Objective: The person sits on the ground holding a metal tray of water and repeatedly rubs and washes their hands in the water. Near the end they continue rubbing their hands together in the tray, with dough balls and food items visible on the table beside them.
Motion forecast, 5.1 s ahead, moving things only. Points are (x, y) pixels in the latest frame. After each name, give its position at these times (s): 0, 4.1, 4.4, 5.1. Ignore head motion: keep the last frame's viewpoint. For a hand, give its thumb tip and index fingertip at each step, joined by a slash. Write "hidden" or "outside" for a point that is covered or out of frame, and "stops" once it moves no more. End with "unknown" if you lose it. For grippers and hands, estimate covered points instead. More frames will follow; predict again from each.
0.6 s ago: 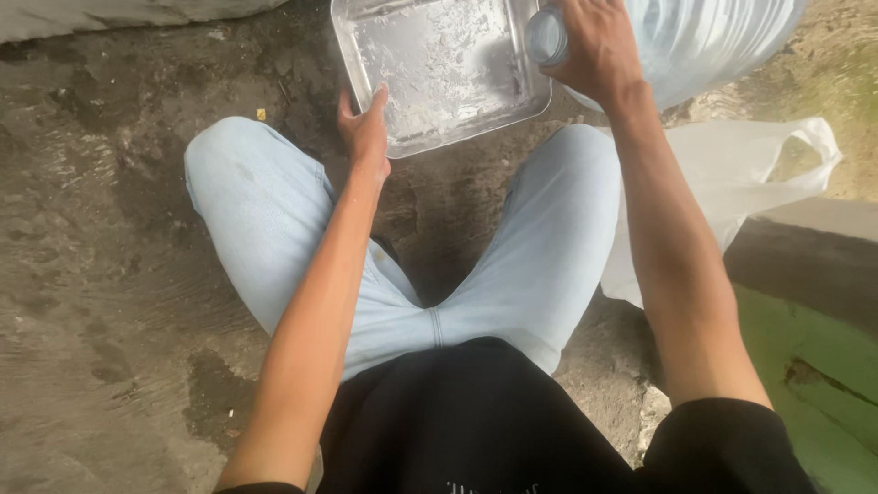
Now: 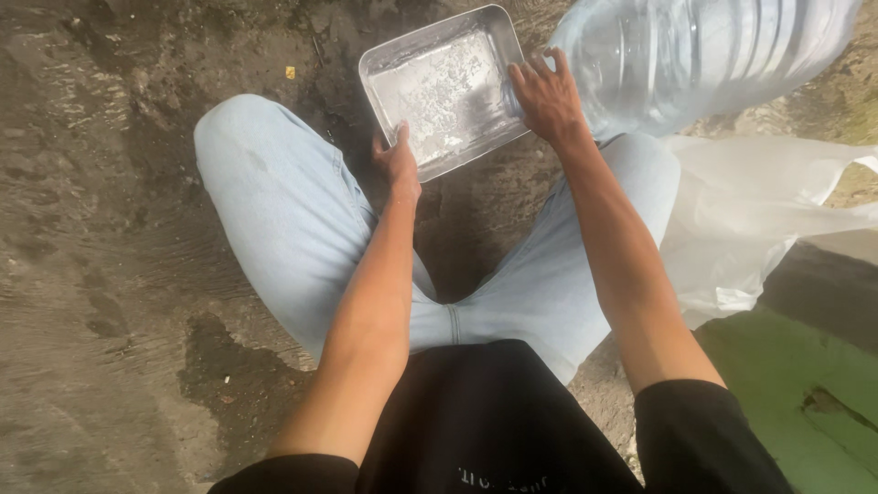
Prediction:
rectangular metal tray: (444, 92) (526, 33) (538, 26) (610, 9)
large clear plastic water bottle: (693, 55) hidden (870, 39) outside
left hand: (403, 109)/(380, 111) (462, 33)/(421, 27) (470, 32)/(422, 25) (387, 113)/(356, 99)

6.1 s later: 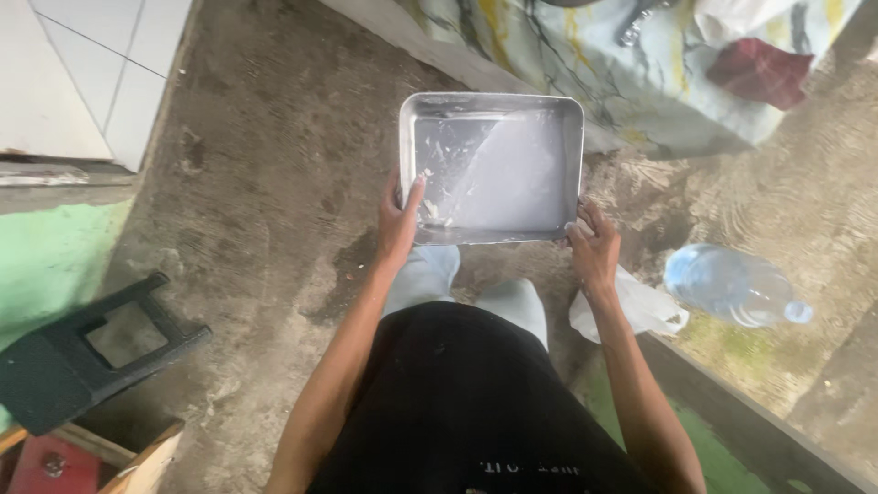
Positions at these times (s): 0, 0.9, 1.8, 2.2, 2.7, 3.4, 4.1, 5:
rectangular metal tray: (491, 167) outside outside outside stops
left hand: (420, 183)/(408, 167) outside outside outside outside outside outside outside
right hand: (571, 226)/(584, 198) (490, 38)/(507, 11) (489, 17)/(535, 0) outside outside outside outside outside

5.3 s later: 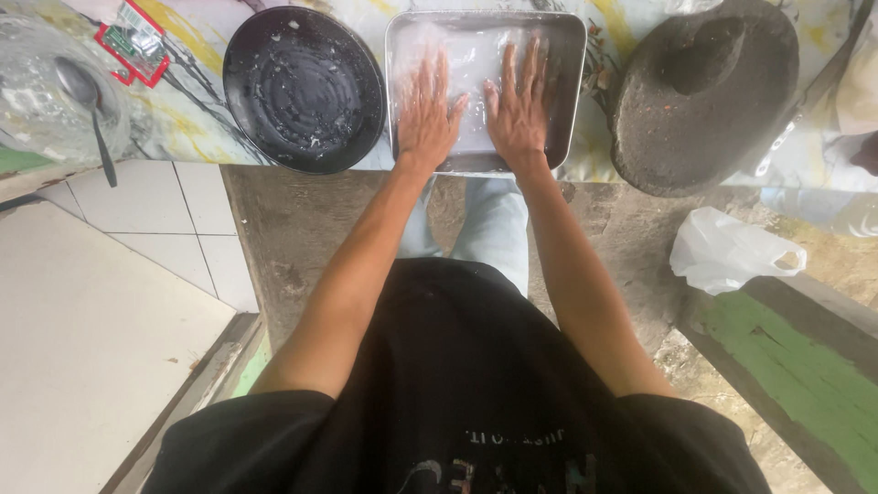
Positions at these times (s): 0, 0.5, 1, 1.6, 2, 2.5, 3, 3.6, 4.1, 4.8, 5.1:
left hand: (476, 86)/(445, 33) (477, 128)/(469, 100) (484, 127)/(494, 67) (497, 118)/(520, 51) (499, 120)/(522, 56) (496, 74)/(510, 48) (476, 60)/(479, 64) (442, 82)/(450, 15) (488, 111)/(486, 60) (473, 98)/(469, 55) (470, 105)/(478, 78)
right hand: (479, 72)/(509, 21) (453, 97)/(456, 47) (437, 93)/(450, 44) (437, 106)/(436, 56) (460, 83)/(497, 42) (517, 104)/(519, 85) (508, 80)/(503, 59) (460, 100)/(468, 50) (466, 115)/(457, 67) (461, 107)/(456, 50) (459, 109)/(463, 57)

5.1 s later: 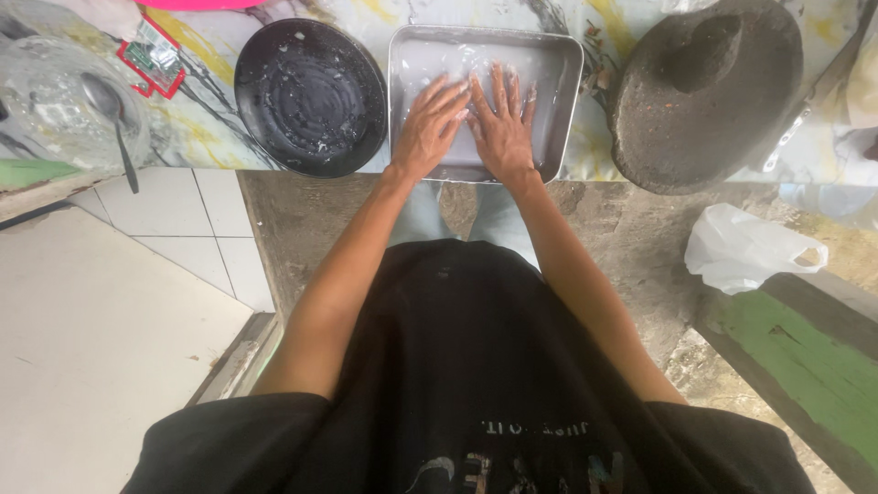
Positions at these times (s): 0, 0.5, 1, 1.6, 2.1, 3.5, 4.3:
left hand: (473, 108)/(481, 81) (471, 72)/(482, 68) (460, 47)/(500, 41) (442, 51)/(504, 47) (446, 39)/(488, 31) (423, 62)/(477, 69) (456, 71)/(462, 86)
right hand: (463, 112)/(466, 60) (508, 56)/(511, 94) (457, 91)/(466, 65) (494, 81)/(452, 84) (463, 104)/(484, 63) (461, 84)/(463, 73) (506, 79)/(505, 43)

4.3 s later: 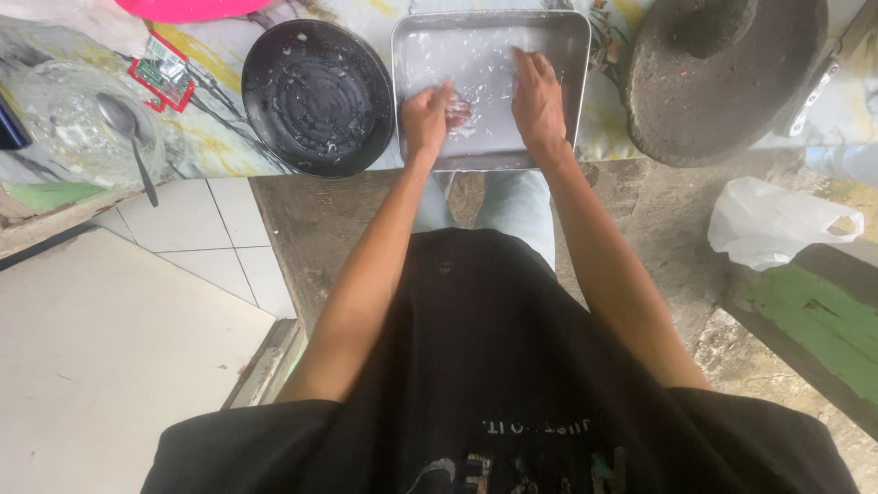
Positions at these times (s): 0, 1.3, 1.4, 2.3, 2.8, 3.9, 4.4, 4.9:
left hand: (459, 61)/(467, 76) (471, 70)/(461, 22) (461, 69)/(458, 59) (461, 53)/(483, 65) (461, 48)/(477, 82) (486, 123)/(462, 14) (485, 134)/(458, 40) (435, 83)/(433, 41)
right hand: (511, 65)/(508, 29) (494, 69)/(505, 64) (500, 63)/(510, 78) (503, 48)/(495, 43) (518, 58)/(510, 67) (467, 115)/(460, 113) (479, 121)/(469, 112) (478, 81)/(484, 33)

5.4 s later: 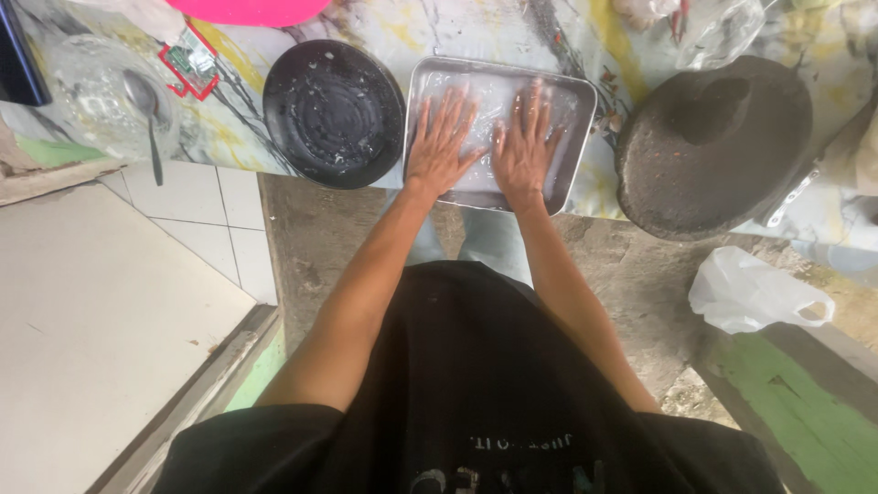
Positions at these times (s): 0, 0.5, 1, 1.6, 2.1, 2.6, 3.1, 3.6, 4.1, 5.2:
left hand: (493, 146)/(482, 89) (493, 154)/(513, 105) (494, 152)/(511, 111) (481, 95)/(493, 93) (480, 89)/(491, 97) (505, 91)/(514, 87) (508, 83)/(523, 86) (498, 69)/(531, 93) (499, 78)/(525, 88) (476, 99)/(477, 111)
right hand: (496, 115)/(519, 75) (511, 113)/(555, 85) (508, 126)/(533, 84) (511, 77)/(520, 95) (508, 83)/(533, 99) (497, 105)/(492, 83) (504, 94)/(497, 91) (492, 107)/(492, 92) (494, 106)/(490, 97) (523, 116)/(526, 104)

